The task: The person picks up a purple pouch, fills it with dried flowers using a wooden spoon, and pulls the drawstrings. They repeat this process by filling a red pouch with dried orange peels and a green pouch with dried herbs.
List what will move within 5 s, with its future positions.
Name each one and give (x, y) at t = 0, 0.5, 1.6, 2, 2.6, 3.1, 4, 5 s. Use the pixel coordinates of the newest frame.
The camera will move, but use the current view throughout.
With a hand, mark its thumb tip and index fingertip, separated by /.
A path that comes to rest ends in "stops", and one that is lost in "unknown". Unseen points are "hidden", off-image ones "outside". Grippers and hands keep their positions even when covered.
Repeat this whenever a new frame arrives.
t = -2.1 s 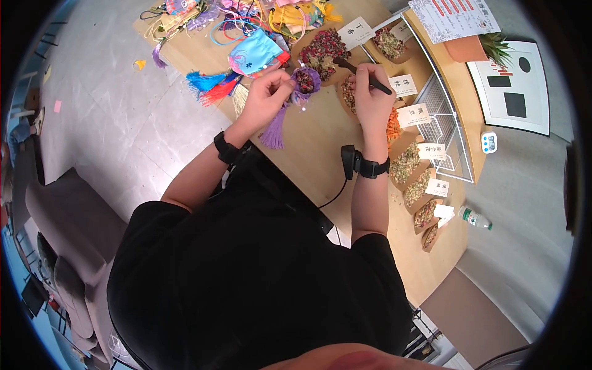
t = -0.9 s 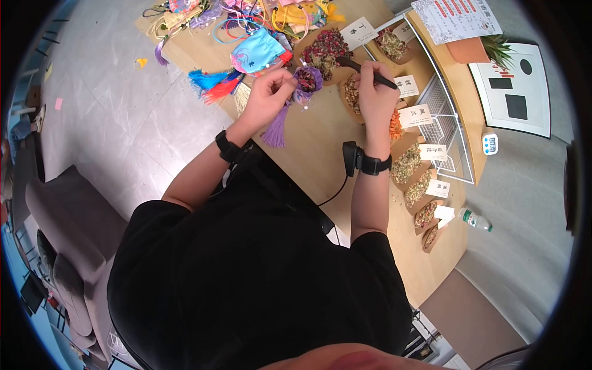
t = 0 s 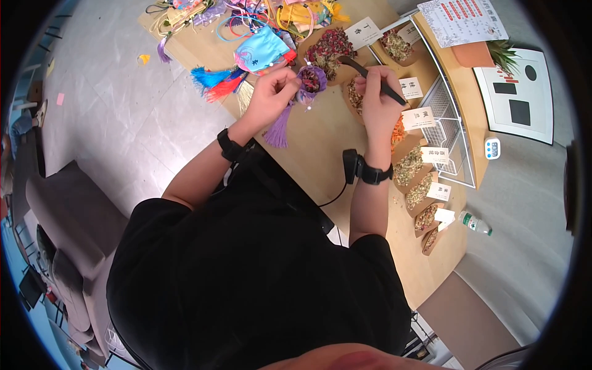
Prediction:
dark wooden spoon: (374, 79) (362, 74) (356, 77) (369, 87) (365, 73) (360, 63) (378, 72) (373, 70)
right hand: (370, 71)/(366, 72) (360, 68)/(359, 70) (354, 70)/(352, 71) (373, 78)/(365, 78) (363, 66)/(359, 66) (359, 56)/(355, 59) (377, 65)/(371, 66) (372, 63)/(367, 65)

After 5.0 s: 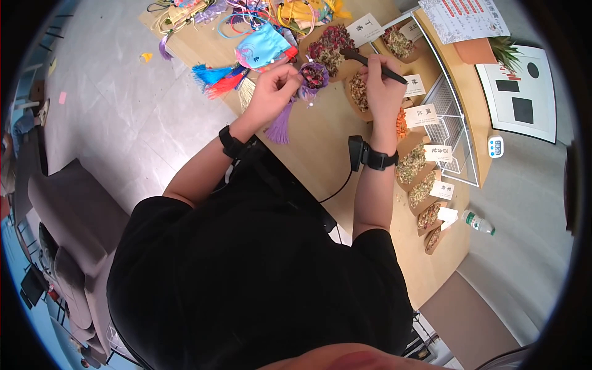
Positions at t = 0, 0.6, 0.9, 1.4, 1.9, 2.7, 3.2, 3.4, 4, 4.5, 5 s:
dark wooden spoon: (375, 66) (379, 80) (360, 57) (372, 81) (360, 60) (360, 71) (371, 72) (352, 64) (372, 73) (373, 76) (362, 75)
right hand: (373, 59)/(369, 61) (380, 71)/(373, 71) (357, 49)/(355, 52) (373, 68)/(367, 69) (358, 54)/(357, 55) (359, 63)/(356, 67) (369, 64)/(365, 65) (351, 57)/(350, 60) (371, 65)/(367, 68) (370, 69)/(365, 69) (360, 70)/(358, 72)

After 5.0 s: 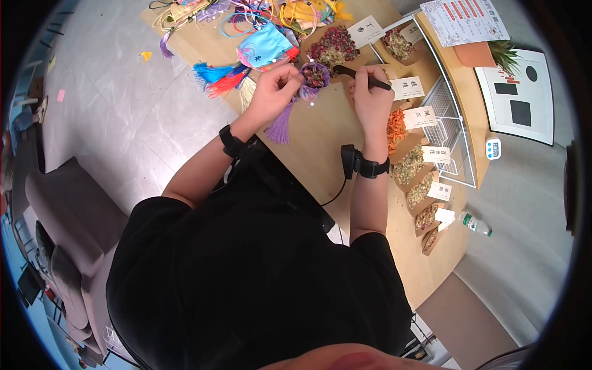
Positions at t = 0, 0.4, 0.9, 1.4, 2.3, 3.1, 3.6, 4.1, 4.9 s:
purple drawstring pouch: (314, 79) (315, 78) (314, 78) (314, 78) (314, 78) (328, 90) (325, 101) (307, 85) (282, 105)
dark wooden spoon: (363, 77) (375, 86) (358, 80) (359, 79) (354, 72) (356, 113) (370, 124) (384, 124) (321, 138)
right hand: (361, 71)/(359, 73) (378, 76)/(371, 77) (358, 74)/(356, 77) (358, 73)/(356, 76) (354, 66)/(352, 67) (347, 103)/(347, 101) (368, 112)/(367, 109) (386, 115)/(380, 110) (316, 134)/(318, 130)

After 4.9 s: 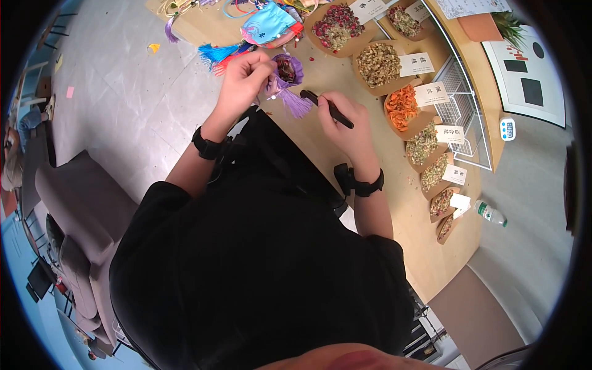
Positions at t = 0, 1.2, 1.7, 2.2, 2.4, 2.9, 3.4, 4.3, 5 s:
purple drawstring pouch: (285, 74) (283, 81) (286, 82) (285, 83) (286, 83) (287, 83) (308, 83) (369, 135) (398, 139)
dark wooden spoon: (327, 107) (332, 75) (332, 69) (328, 64) (329, 64) (341, 88) (355, 125) (398, 179) (407, 168)
left hand: (272, 63)/(270, 74) (270, 73)/(270, 82) stops
right hand: (322, 103)/(324, 99) (326, 71)/(330, 68) (326, 68)/(330, 62) (322, 63)/(326, 58) (322, 62)/(326, 58) (336, 82)/(336, 79) (352, 118)/(353, 113) (402, 166)/(399, 164) (400, 159)/(408, 157)

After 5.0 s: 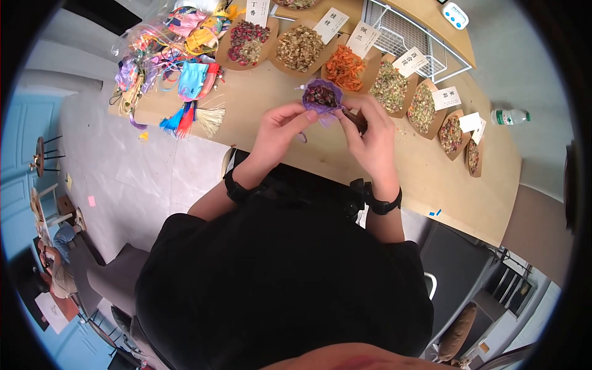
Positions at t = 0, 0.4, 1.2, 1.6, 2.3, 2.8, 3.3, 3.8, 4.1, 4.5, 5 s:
purple drawstring pouch: (322, 99) (330, 111) (323, 95) (322, 91) (326, 99) (431, 160) (445, 170) (439, 172) stops
dark wooden spoon: (354, 118) (375, 124) (392, 117) (394, 117) (406, 124) (466, 170) (475, 161) (444, 130) (432, 124) (357, 112) (350, 105)
light blue drawstring pouch: (191, 80) (191, 80) (191, 80) (191, 80) (191, 80) (191, 80) (191, 80) (189, 72) (177, 77) (288, 104) (301, 116)
left hand: (309, 113)/(318, 116) (303, 109)/(310, 100) (275, 86)/(278, 81) (265, 82)/(269, 82) (264, 83)/(267, 88) (297, 107)/(299, 108) (265, 104)/(264, 106) (195, 82)/(186, 82) (164, 77)/(161, 75) (252, 91)/(250, 84) (285, 87)/(292, 79)
right hand: (342, 115)/(347, 108) (351, 117)/(354, 117) (368, 105)/(367, 108) (373, 102)/(372, 115) (384, 111)/(384, 127) (456, 155)/(449, 170) (468, 152)/(462, 156) (432, 123)/(427, 125) (415, 114)/(410, 117) (330, 104)/(329, 87) (324, 117)/(321, 109)

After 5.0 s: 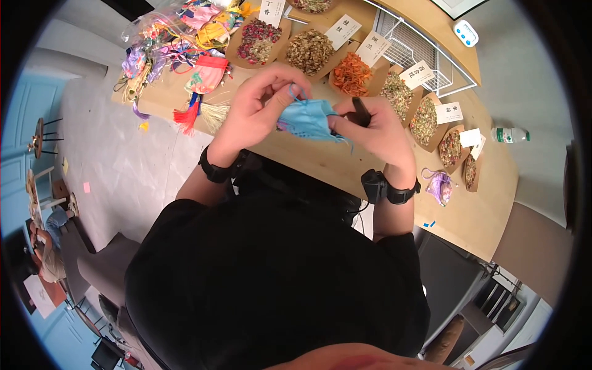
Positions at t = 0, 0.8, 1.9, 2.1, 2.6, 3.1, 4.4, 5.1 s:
dark wooden spoon: (357, 114) (352, 111) (352, 58) (341, 53) (334, 59) (332, 74) (322, 56) (334, 52)
light blue drawstring pouch: (308, 120) (319, 101) (268, 93) (275, 94) (278, 92) (287, 85) (288, 87) (290, 80)
left hand: (296, 91)/(304, 84) (306, 115)/(309, 112) (261, 85)/(258, 85) (270, 87)/(268, 88) (275, 83)/(273, 77) (282, 79)/(278, 74) (277, 83)/(276, 80) (277, 78)/(276, 74)
right hand: (331, 123)/(328, 116) (334, 112)/(334, 108) (343, 47)/(342, 56) (331, 45)/(335, 50) (326, 54)/(326, 53) (324, 67)/(320, 65) (309, 57)/(313, 55) (323, 47)/(329, 54)

